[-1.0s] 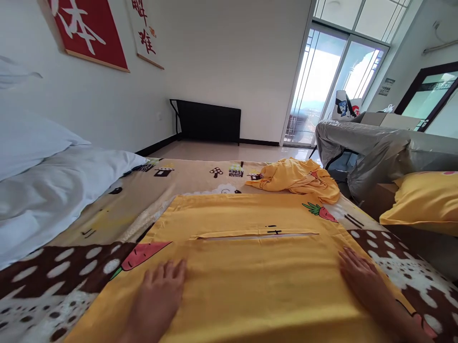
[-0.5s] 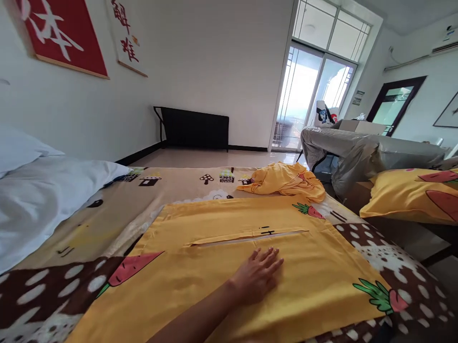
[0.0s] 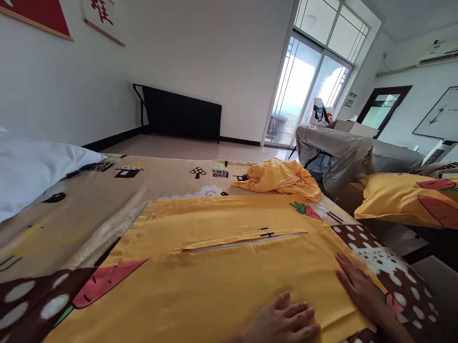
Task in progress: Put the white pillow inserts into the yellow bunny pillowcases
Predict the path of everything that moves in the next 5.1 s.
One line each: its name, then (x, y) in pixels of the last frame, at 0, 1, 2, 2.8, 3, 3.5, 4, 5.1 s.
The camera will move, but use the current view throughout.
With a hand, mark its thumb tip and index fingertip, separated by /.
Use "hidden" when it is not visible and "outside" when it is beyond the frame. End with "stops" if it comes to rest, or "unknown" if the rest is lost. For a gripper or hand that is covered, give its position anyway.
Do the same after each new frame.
left hand: (305, 341)/(318, 330) (275, 272)/(280, 260) (228, 220)/(225, 213) (232, 214)/(234, 206) (231, 214)/(228, 206) (159, 213)/(157, 205) (160, 215)/(156, 206) (177, 210)/(178, 199)
right hand: (334, 273)/(331, 256) (234, 228)/(233, 217) (237, 222)/(231, 216) (248, 216)/(244, 207) (250, 213)/(247, 206) (294, 208)/(295, 200) (280, 205)/(278, 206) (267, 219)/(264, 208)

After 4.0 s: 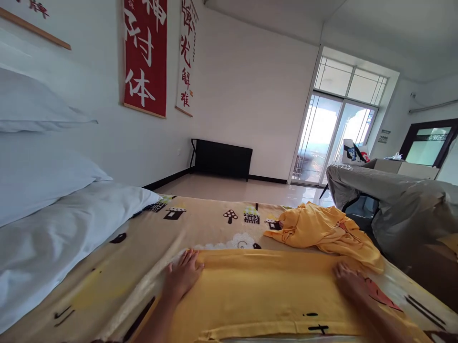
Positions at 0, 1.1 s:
left hand: (199, 263)/(197, 250) (216, 261)/(218, 246)
right hand: (330, 268)/(327, 266) (318, 290)/(310, 270)

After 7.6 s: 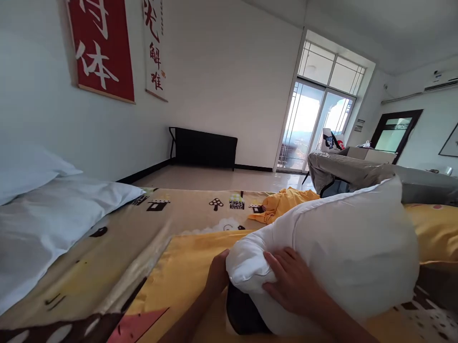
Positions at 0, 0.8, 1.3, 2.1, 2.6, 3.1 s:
white pillow insert: (336, 252) (325, 244) (348, 264) (344, 282) (334, 271) (325, 235)
left hand: (235, 259)/(236, 263) (235, 253)/(244, 244) (254, 282)/(250, 285) (263, 276)/(264, 265) (249, 255)/(252, 257) (242, 247)/(245, 249)
right hand: (264, 284)/(262, 257) (294, 242)/(284, 244) (273, 248)/(271, 252) (284, 272)/(274, 268) (267, 291)/(250, 262) (245, 261)/(237, 232)

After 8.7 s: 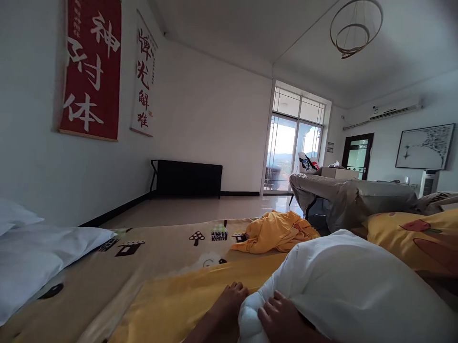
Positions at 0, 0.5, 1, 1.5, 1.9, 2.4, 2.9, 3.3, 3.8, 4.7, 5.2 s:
yellow pillowcase with carrot print: (193, 305) (193, 305) (193, 305) (191, 304) (199, 325) outside outside outside outside outside outside
white pillow insert: (351, 291) (336, 283) (328, 288) (328, 300) (327, 294) (327, 290) (322, 301) (320, 297) (324, 298) (336, 301) (354, 317)
right hand: (260, 322)/(263, 323) (254, 297)/(254, 291) (240, 305)/(245, 294) outside (226, 341)/(229, 327) (222, 318)/(230, 295) outside outside/(216, 325) (216, 328)/(216, 308) (255, 276)/(250, 258) (248, 305)/(249, 308)

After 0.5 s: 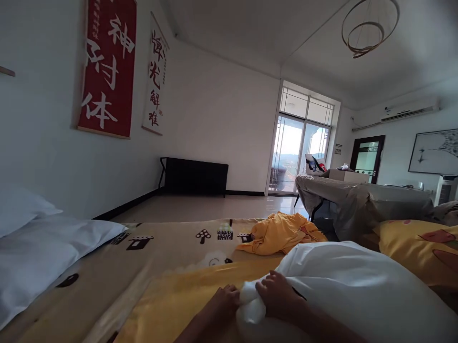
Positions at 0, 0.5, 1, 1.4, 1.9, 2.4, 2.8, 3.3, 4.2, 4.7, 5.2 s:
yellow pillowcase with carrot print: (190, 300) (190, 300) (203, 307) (211, 330) outside outside outside outside outside outside outside
white pillow insert: (351, 293) (342, 298) (342, 311) (340, 304) (340, 300) (335, 312) (333, 308) (336, 308) (350, 312) (371, 332) (359, 331)
right hand: (262, 302)/(262, 296) (248, 310)/(253, 299) outside outside/(237, 332) (230, 322)/(238, 299) outside outside/(224, 328) (223, 331)/(224, 311) (263, 280)/(258, 261) (257, 310)/(259, 314) (258, 280)/(259, 282)

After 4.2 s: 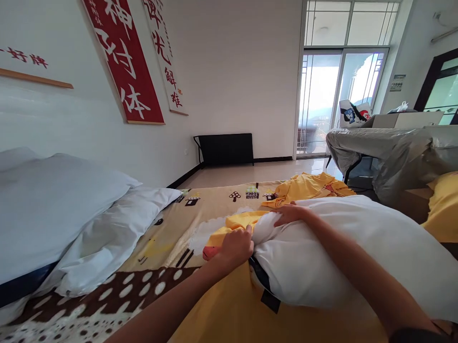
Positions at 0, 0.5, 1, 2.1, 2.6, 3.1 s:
yellow pillowcase with carrot print: (240, 305) (229, 296) (239, 293) (290, 303) (282, 298) (283, 305)
white pillow insert: (354, 252) (371, 268) (361, 266) (363, 235) (367, 240) (366, 253)
left hand: (247, 241)/(249, 234) (259, 217)/(255, 212) (271, 215)/(274, 208) (259, 224)/(260, 223) (269, 229)/(270, 218) (281, 243)/(281, 240)
right hand: (274, 225)/(271, 211) (266, 243)/(268, 246) (269, 225)/(271, 226) (283, 229)/(268, 231) (275, 238)/(263, 237) (282, 285)/(274, 280)

